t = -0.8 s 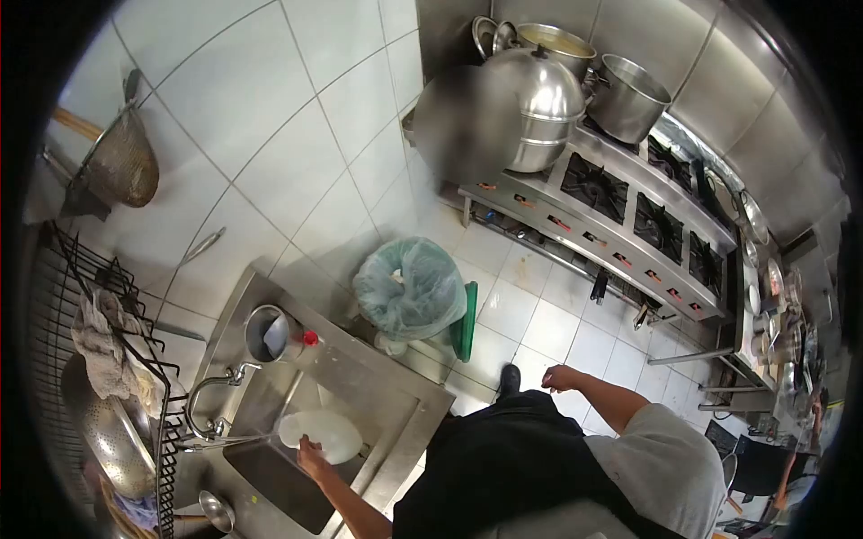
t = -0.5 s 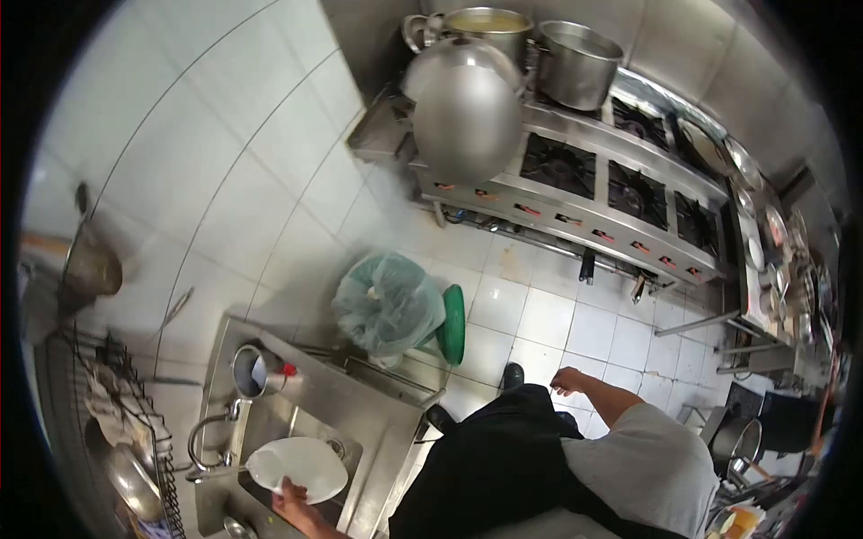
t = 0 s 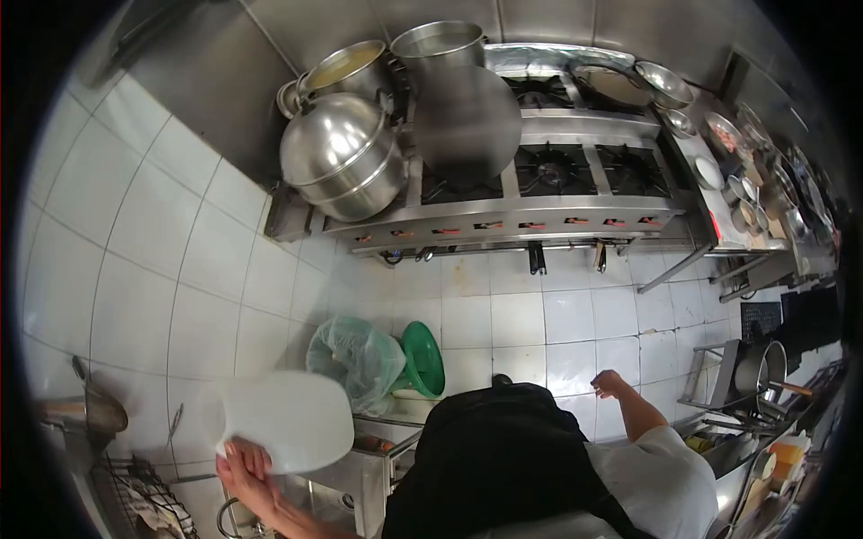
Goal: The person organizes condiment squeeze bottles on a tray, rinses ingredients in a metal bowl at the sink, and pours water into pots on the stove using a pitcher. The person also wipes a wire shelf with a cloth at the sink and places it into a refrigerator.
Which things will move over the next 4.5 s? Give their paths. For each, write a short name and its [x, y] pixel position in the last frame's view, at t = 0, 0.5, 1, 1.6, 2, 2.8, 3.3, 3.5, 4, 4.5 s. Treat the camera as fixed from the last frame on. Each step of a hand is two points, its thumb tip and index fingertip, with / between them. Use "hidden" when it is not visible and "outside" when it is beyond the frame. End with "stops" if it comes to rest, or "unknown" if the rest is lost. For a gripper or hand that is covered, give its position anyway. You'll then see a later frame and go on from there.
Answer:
translucent white plastic pitcher: [280, 422] [354, 126] [399, 46] [391, 51] [388, 48] [380, 34] [363, 29] [359, 22] outside [322, 37]
left hand: [225, 439]/[238, 453] [302, 88]/[304, 112] [392, 8]/[387, 20] [420, 27]/[404, 29] [417, 27]/[399, 27] [408, 15]/[389, 11] [400, 16]/[385, 13] [397, 21]/[381, 15] [412, 12]/[411, 5] [331, 6]/[319, 16]
right hand: [589, 381]/[590, 383] [600, 345]/[601, 345] [557, 399]/[554, 402] [555, 354]/[551, 358] [580, 315]/[577, 320] [580, 302]/[578, 306] [574, 306]/[572, 310] [573, 308]/[569, 312] [562, 329]/[557, 334] [571, 317]/[568, 323]

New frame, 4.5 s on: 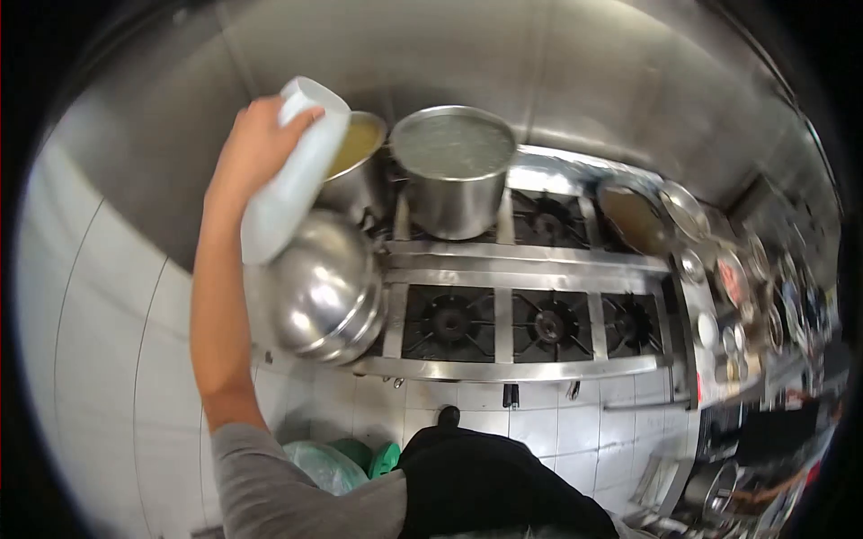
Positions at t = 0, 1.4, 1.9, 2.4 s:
translucent white plastic pitcher: [293, 172] outside outside outside
left hand: [316, 107]/[293, 116] outside outside outside
right hand: [544, 475]/[540, 477] [434, 512]/[435, 509] outside outside

